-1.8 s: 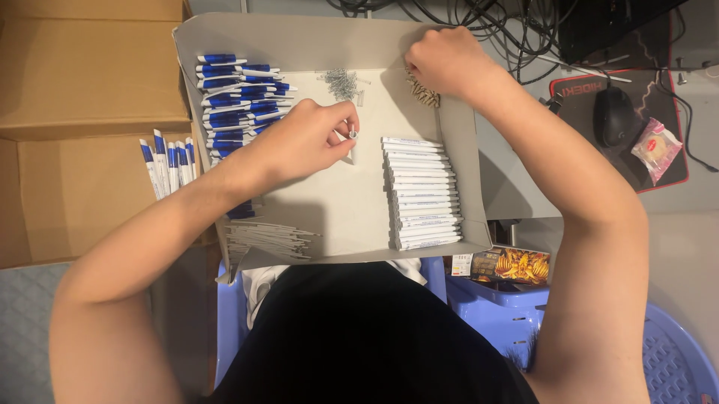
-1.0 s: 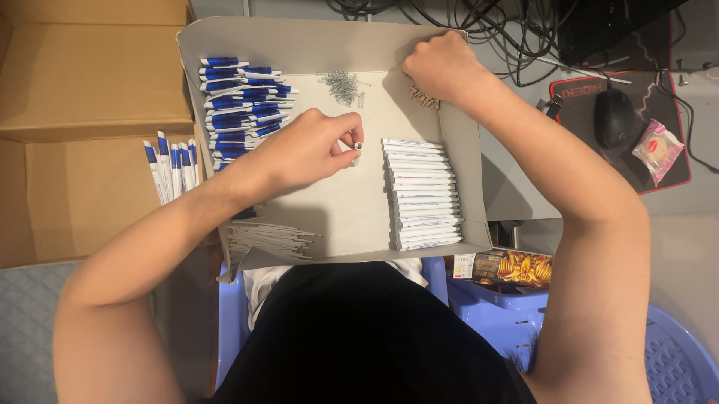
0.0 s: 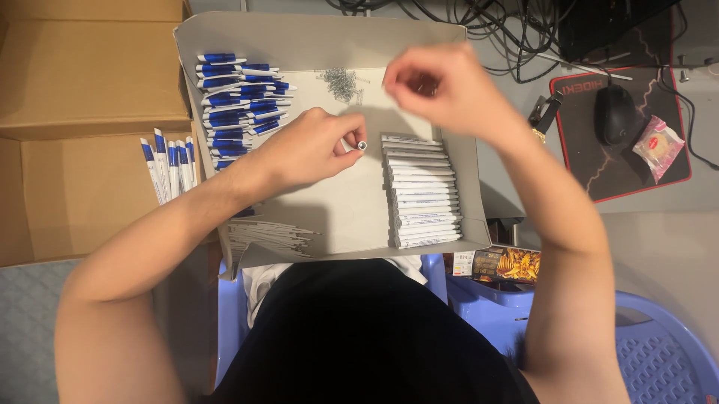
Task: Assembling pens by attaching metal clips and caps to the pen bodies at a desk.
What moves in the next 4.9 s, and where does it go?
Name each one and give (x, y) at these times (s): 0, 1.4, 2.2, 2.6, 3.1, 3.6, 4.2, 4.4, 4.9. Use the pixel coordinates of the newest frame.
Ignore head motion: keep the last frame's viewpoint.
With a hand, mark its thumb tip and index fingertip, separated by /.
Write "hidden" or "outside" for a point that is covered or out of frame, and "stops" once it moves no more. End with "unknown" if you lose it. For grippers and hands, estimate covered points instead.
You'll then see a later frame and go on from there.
white pen barrel: (351, 145) (356, 152) (363, 153) (362, 152) (362, 151) (363, 162) (386, 140) (390, 144) (393, 152)
blue and white pen cap with clip: hidden hidden hidden hidden hidden hidden (333, 138) (341, 143) (349, 150)
small gold metal ring: (386, 86) (356, 143) hidden hidden (368, 139) (370, 158) (365, 138) hidden hidden
left hand: (358, 151)/(357, 147) (332, 144)/(339, 125) (268, 114)/(258, 106) (264, 120)/(253, 110) (264, 115)/(253, 108) (267, 104)/(258, 104) (325, 142)/(328, 134) (332, 145)/(334, 140) (347, 150)/(349, 147)
right hand: (392, 87)/(390, 91) (369, 143)/(367, 148) (369, 145)/(378, 147) (364, 141)/(382, 140) (365, 148)/(370, 140) (366, 165)/(355, 160) (379, 142)/(367, 136) (378, 145)/(367, 141) (372, 154)/(363, 150)

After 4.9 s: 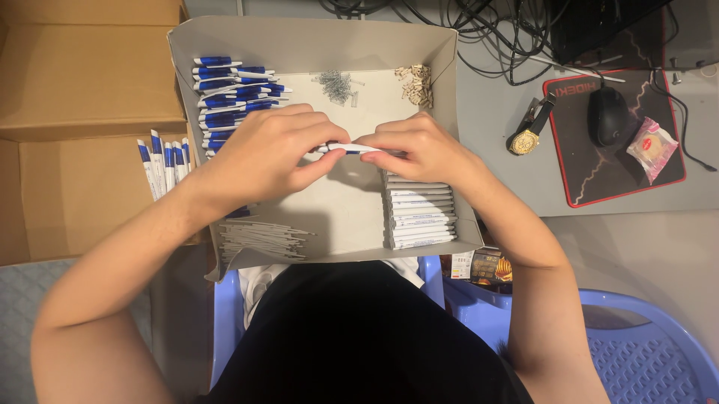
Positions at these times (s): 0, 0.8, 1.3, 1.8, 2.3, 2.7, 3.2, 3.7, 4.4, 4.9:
white pen barrel: (384, 151) (382, 181) (354, 183) (365, 186) stops
blue and white pen cap with clip: (340, 149) (324, 180) (297, 189) (311, 191) stops
left hand: (338, 150)/(340, 146) (340, 187)/(350, 182) (305, 196)/(318, 187) (320, 198)/(330, 191) (322, 197)/(331, 192) (323, 199)/(331, 192) (324, 200)/(332, 192) (325, 201)/(331, 194) (322, 194)/(328, 191) (323, 195)/(328, 192)
right hand: (364, 154)/(356, 150) (398, 188)/(382, 160) (402, 183)/(389, 172) (398, 186)/(388, 181) (398, 184)/(386, 184) (399, 183)/(389, 186) (398, 183)/(405, 198) (398, 180)/(413, 202) (405, 182)/(396, 171) (405, 184)/(397, 176)

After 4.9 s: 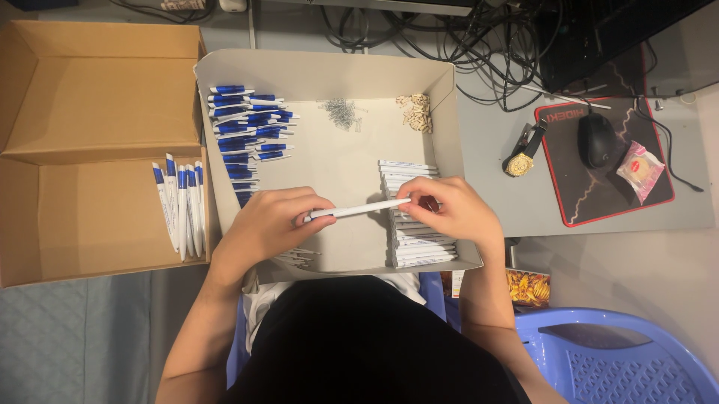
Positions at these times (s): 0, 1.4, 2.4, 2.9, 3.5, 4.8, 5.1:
right hand: (408, 206)/(400, 199) (407, 202)/(404, 210) (408, 205)/(400, 199) (408, 204)/(402, 205) (404, 202)/(409, 216) (407, 208)/(402, 203) (406, 206)/(403, 207)

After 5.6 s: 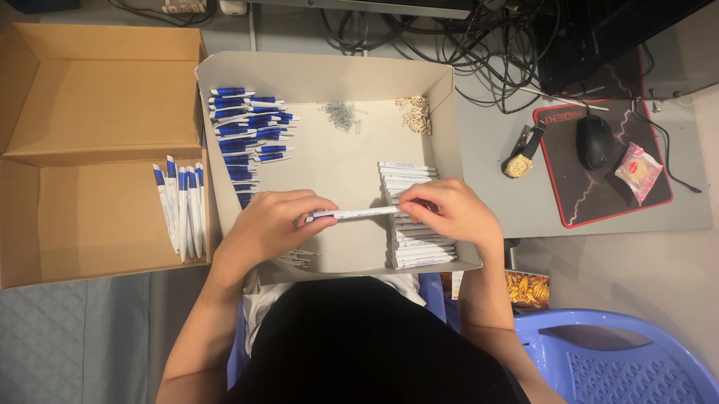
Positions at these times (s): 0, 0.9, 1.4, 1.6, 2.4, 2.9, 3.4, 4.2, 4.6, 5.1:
right hand: (406, 204)/(403, 210) (401, 208)/(404, 213) (402, 205)/(420, 226) (404, 204)/(416, 224) (400, 208)/(411, 221) (402, 206)/(417, 225) (408, 206)/(398, 199) (401, 208)/(391, 207) (402, 210)/(401, 219) (400, 209)/(417, 227)

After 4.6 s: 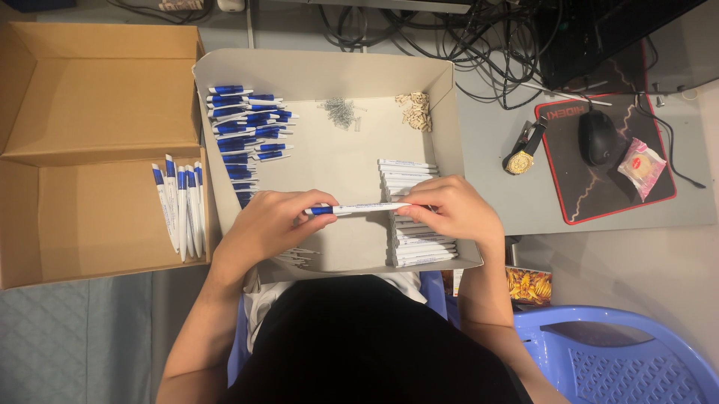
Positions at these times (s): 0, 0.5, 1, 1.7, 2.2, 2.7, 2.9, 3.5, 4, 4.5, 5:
white pen barrel: (370, 208) (368, 210) (368, 210) (369, 207) (368, 210) (368, 213) (367, 214) (200, 201) (175, 214) (173, 230) (168, 232)
blue and white pen cap with clip: (321, 210) (321, 211) (321, 211) (322, 210) (321, 213) (321, 215) (319, 213) (139, 149) (154, 165) (156, 184) (156, 184)
left hand: (329, 218)/(335, 206) (328, 219)/(335, 208) (330, 219)/(334, 209) (329, 215)/(335, 212) (329, 220)/(337, 209) (330, 223)/(337, 212) (325, 221)/(331, 209) (157, 160)/(137, 136) (162, 173)/(153, 152) (185, 181)/(163, 165) (187, 168)/(175, 159)
right hand: (402, 207)/(401, 216) (400, 207)/(417, 225) (403, 204)/(416, 223) (400, 205)/(389, 207) (399, 207)/(393, 212) (398, 208)/(407, 220) (397, 210)/(405, 220) (415, 208)/(408, 209) stops

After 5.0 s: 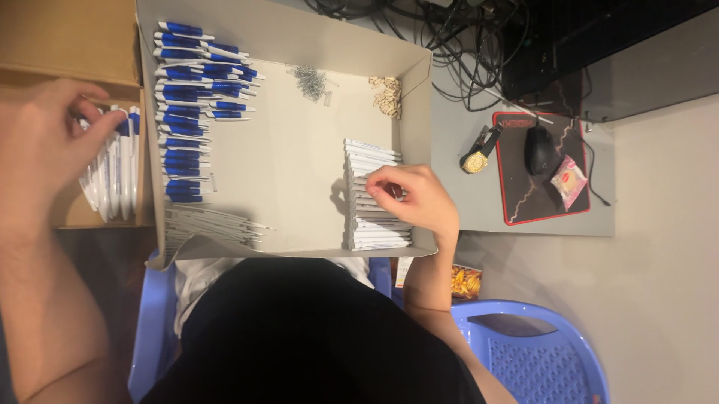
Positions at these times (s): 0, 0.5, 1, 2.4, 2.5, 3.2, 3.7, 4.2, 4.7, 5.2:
white pen barrel: (90, 180) (100, 171) (116, 156) (116, 156) (116, 156) (116, 156) (116, 156) hidden hidden hidden
thin white ink refill: hidden hidden hidden (276, 208) (284, 196) (364, 168) (369, 177) (367, 180) (371, 175) (370, 156)
left hand: (120, 114)/(104, 99) (163, 113)/(166, 119) (250, 215)/(250, 206) (281, 210)/(276, 207) (296, 200)/(290, 195) (355, 166)/(365, 164) (339, 120)/(356, 115) (324, 73)/(326, 75) (332, 76)/(336, 79) (384, 92)/(383, 92)

